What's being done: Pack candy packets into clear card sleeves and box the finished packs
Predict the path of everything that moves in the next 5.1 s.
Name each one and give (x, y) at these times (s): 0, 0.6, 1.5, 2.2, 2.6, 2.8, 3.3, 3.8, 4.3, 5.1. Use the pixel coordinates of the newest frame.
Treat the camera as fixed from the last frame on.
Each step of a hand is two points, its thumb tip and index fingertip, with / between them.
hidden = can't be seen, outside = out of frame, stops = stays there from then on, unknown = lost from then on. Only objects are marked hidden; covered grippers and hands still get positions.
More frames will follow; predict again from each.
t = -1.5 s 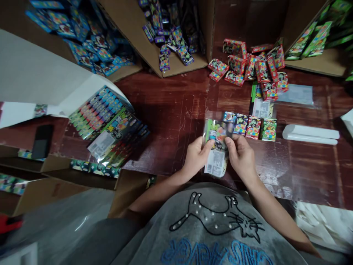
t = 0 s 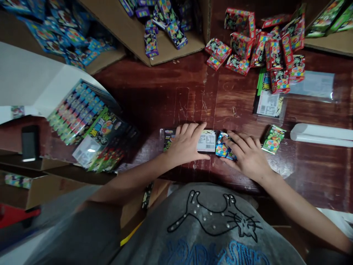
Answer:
clear sleeve with printed card: (189, 141) (192, 143) (197, 143) (202, 148) (203, 149) (201, 150) (203, 153) (209, 151) (211, 148) (235, 162)
purple candy packet: (232, 149) (229, 145) (225, 144) hidden hidden hidden hidden hidden hidden hidden
red candy packet: hidden hidden (245, 151) (239, 152) (241, 162) (241, 158) (239, 160) hidden hidden hidden
green candy packet: (274, 139) (274, 139) (274, 139) (274, 139) (274, 139) (274, 139) (274, 139) (280, 148) (250, 152) (256, 141)
left hand: (185, 154)/(183, 122) (179, 153)/(190, 129) (185, 154)/(192, 128) (190, 158)/(198, 132) (189, 158)/(199, 134) (187, 159)/(197, 135) (191, 161)/(201, 137) (195, 158)/(205, 135) (196, 157)/(207, 133) (213, 145)/(212, 123)
right hand: (200, 154)/(200, 136) (201, 159)/(204, 129) (208, 156)/(204, 135) (210, 161)/(210, 134) (220, 168)/(208, 144) (220, 159)/(209, 142) (209, 168)/(211, 140) (237, 152)/(252, 123) (221, 155)/(221, 132) (231, 145)/(228, 134)

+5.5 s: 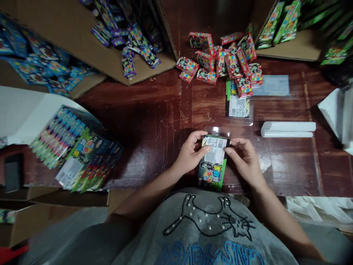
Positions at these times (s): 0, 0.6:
clear sleeve with printed card: (213, 161) (220, 168)
left hand: (187, 145)/(184, 133) (195, 143)/(195, 141)
right hand: (206, 146)/(209, 136) (211, 150)/(210, 145)

